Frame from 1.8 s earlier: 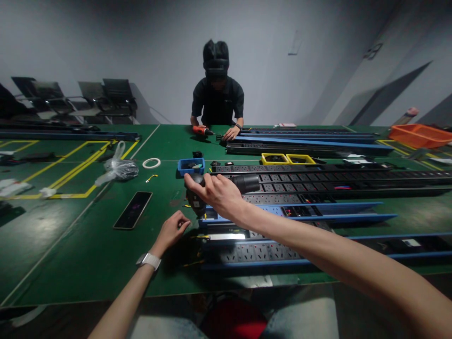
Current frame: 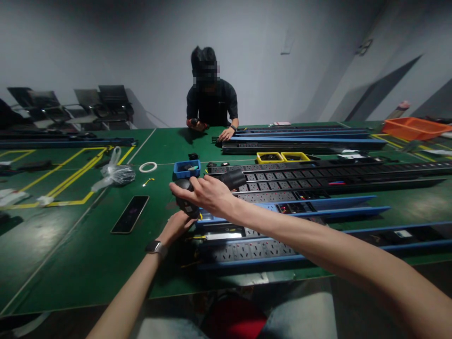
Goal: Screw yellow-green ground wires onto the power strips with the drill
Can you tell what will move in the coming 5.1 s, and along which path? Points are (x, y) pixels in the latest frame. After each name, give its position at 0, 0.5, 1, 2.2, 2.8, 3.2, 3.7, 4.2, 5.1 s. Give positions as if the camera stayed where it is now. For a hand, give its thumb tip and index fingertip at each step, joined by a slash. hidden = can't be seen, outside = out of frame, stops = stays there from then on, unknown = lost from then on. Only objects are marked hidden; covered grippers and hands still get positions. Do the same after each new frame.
left hand: (194, 219)/(195, 221) (193, 223)/(197, 220) (192, 222)/(189, 223) (184, 218)/(185, 218) (185, 216)/(185, 217) (182, 216)/(184, 217) (182, 215)/(183, 217) stops
right hand: (197, 189)/(171, 186) (199, 190)/(175, 183) (204, 187)/(182, 177) (193, 191)/(169, 185) (204, 182)/(179, 172) (198, 189)/(176, 181) (200, 182)/(177, 172) (197, 182)/(173, 172) (206, 188)/(179, 172)

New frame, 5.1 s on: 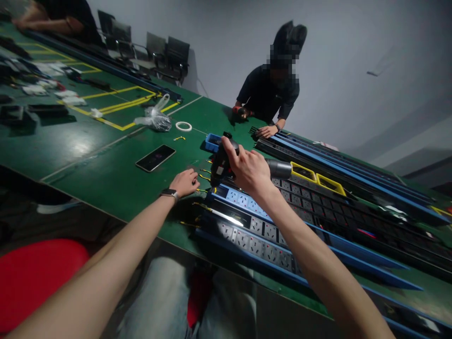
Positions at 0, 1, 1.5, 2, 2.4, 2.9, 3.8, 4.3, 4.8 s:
right hand: (239, 165)/(223, 137) (238, 162)/(220, 136) (232, 158)/(214, 136) (229, 160)/(212, 138) (233, 159)/(221, 139) (237, 159)/(222, 136) (233, 158)/(214, 134) (234, 157)/(213, 135) (236, 157)/(217, 135)

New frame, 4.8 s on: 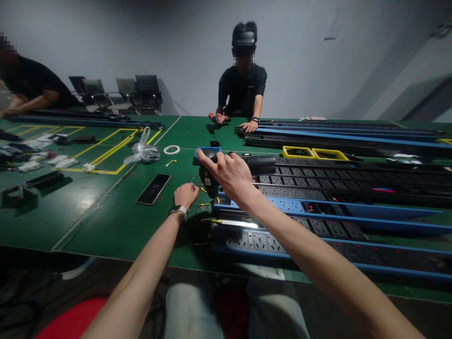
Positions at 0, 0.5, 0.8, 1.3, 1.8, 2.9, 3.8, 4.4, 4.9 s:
left hand: (195, 187)/(194, 191) (195, 187)/(194, 191) (195, 187)/(194, 191) (195, 187)/(194, 191) (196, 188)/(195, 192) (196, 188)/(194, 193) (207, 197)/(205, 200) stops
right hand: (223, 163)/(198, 150) (221, 164)/(194, 152) (221, 164)/(194, 151) (223, 162)/(199, 149) (225, 164)/(199, 149) (220, 163)/(194, 151) (217, 177)/(194, 151) (226, 175)/(202, 152) (228, 165)/(200, 153)

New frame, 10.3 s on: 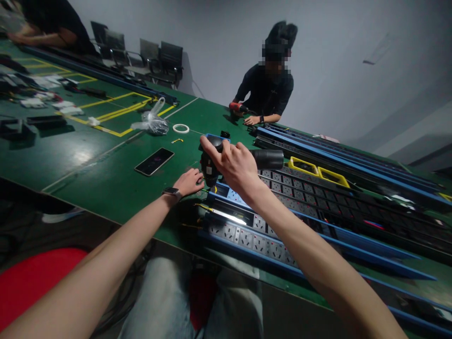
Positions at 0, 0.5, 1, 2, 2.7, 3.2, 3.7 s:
right hand: (225, 153)/(201, 135) (227, 156)/(201, 140) (231, 155)/(208, 138) (234, 156)/(209, 139) (230, 155)/(206, 140) (231, 165)/(206, 139) (229, 166)/(211, 138)

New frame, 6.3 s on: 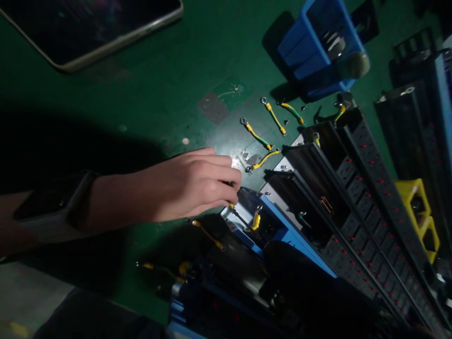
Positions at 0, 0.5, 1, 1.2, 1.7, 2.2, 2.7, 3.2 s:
left hand: (229, 203)/(232, 209) (221, 201)/(225, 214) (223, 198)/(231, 214) (222, 196)/(231, 209) (228, 173)/(232, 169) (231, 180)/(229, 159) (241, 166)/(256, 136) (242, 164)/(256, 131)

